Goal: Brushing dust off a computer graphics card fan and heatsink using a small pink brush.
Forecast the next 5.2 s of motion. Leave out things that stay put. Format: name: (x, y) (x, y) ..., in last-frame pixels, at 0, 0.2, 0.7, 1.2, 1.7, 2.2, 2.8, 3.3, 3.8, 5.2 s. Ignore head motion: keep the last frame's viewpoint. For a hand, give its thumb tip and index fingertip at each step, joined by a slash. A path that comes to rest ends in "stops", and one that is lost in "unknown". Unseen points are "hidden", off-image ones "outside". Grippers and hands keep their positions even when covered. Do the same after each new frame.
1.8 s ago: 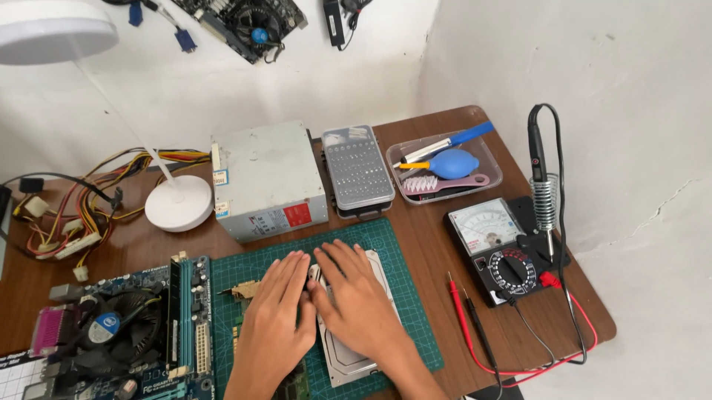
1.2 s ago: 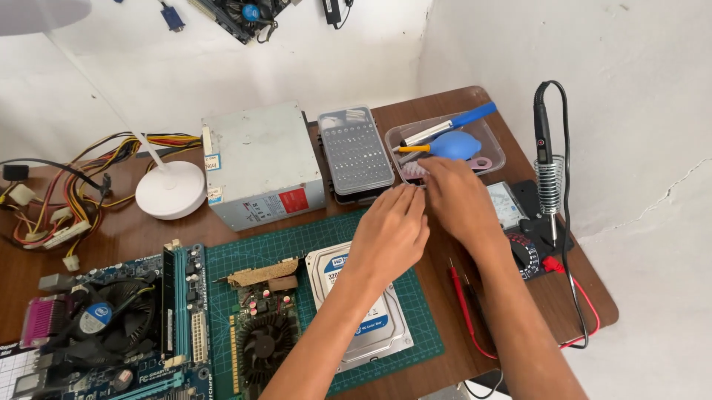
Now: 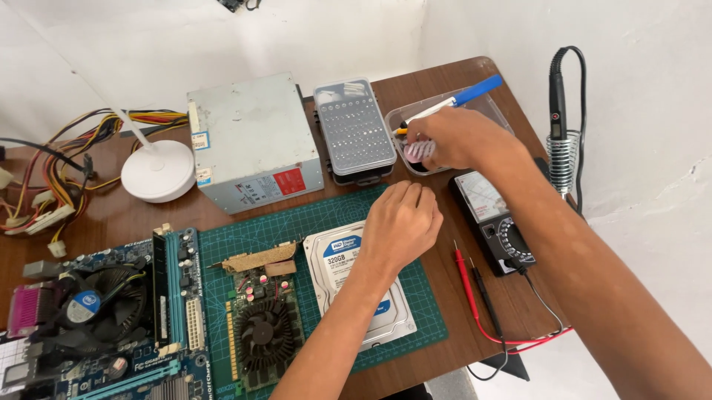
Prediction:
small pink brush with white bristles: (424, 149) (423, 136) (418, 180) (340, 264) (295, 267) (283, 301) (268, 317) (269, 320) (272, 324) (256, 317)
left hand: (431, 206)/(428, 197) (438, 204)/(428, 194) (465, 222)/(433, 199) (384, 274)/(408, 275) (322, 287)/(322, 288) (254, 266)/(269, 252) (270, 228)/(262, 243) (271, 229)/(263, 243) (264, 230)/(261, 247) (269, 232)/(260, 251)
right hand: (429, 165)/(416, 145) (432, 152)/(417, 126) (423, 195)/(421, 156) (379, 290)/(362, 228) (345, 287)/(321, 274) (329, 300)/(309, 278) (315, 315)/(302, 294) (317, 317)/(298, 299) (318, 317)/(299, 301) (301, 302)/(281, 290)

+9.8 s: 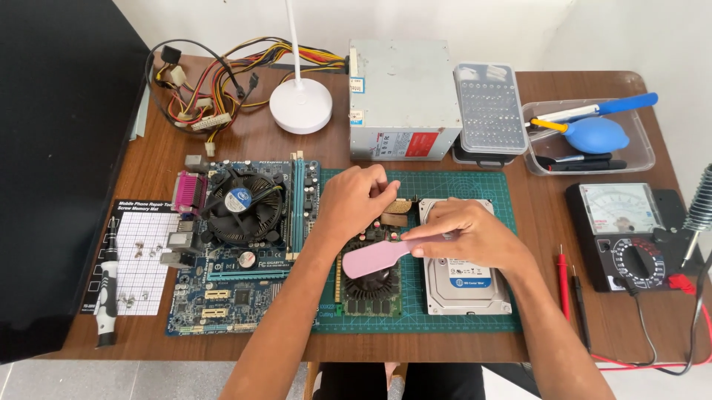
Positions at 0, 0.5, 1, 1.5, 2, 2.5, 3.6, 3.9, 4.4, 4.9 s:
small pink brush with white bristles: (400, 248) (401, 244) (400, 244) (398, 251) (413, 254) (418, 246) (410, 234) stops
right hand: (412, 254)/(403, 238) (414, 250)/(405, 228) (415, 248)/(406, 235) (410, 254)/(400, 241) (416, 241)/(416, 242) (419, 224)/(425, 231) (423, 246)/(411, 221) (423, 241)/(410, 225) (424, 235)/(410, 220) (425, 242)/(411, 225)

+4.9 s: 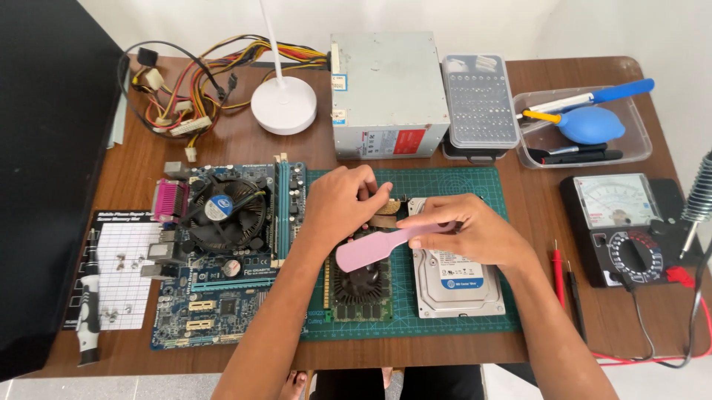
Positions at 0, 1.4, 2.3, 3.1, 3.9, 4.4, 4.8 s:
small pink brush with white bristles: (396, 238) (408, 257) (399, 239) (394, 244) (388, 245) (391, 247) (392, 257)
right hand: (412, 245)/(397, 228) (421, 263)/(404, 249) (414, 247)/(397, 228) (408, 251)/(392, 233) (405, 250)/(389, 235) (403, 251)/(389, 236) (404, 261)/(390, 247)

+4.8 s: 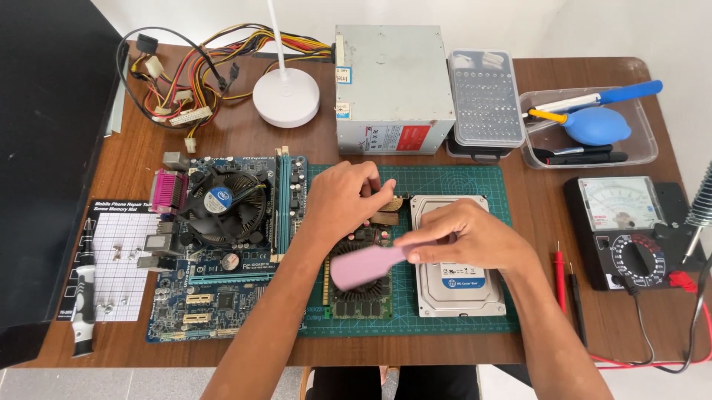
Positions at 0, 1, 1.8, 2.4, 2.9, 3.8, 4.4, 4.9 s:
small pink brush with white bristles: (394, 254) (393, 243) (384, 243) (386, 253) (387, 255) (390, 262) (386, 252) (389, 256)
right hand: (406, 259)/(392, 244) (411, 247)/(398, 214) (416, 222)/(407, 232) (418, 230)/(417, 246) (418, 235)/(424, 254) (411, 260)/(397, 240) stops

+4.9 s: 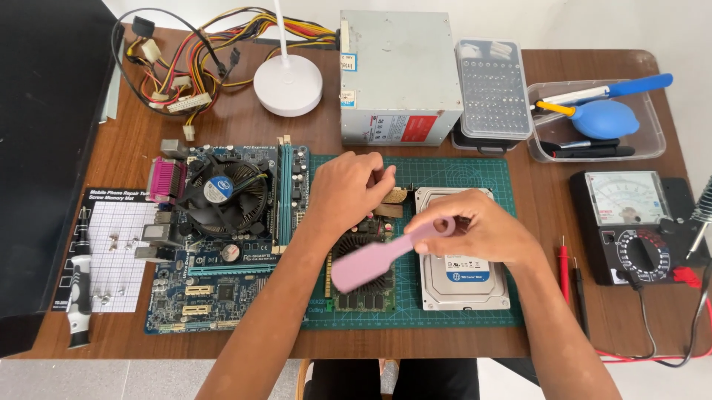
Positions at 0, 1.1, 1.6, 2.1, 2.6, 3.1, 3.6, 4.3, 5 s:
small pink brush with white bristles: (394, 249) (402, 254) (403, 251) (406, 229) (394, 236) (398, 237) (401, 234) (402, 243) (403, 235)
right hand: (413, 248)/(401, 231) (418, 235)/(422, 231) (419, 234)/(414, 223) (429, 218)/(426, 206) (409, 238)/(400, 219) (411, 238)/(398, 225) (412, 235)/(399, 222) (417, 249)/(403, 232) (413, 243)/(405, 225)

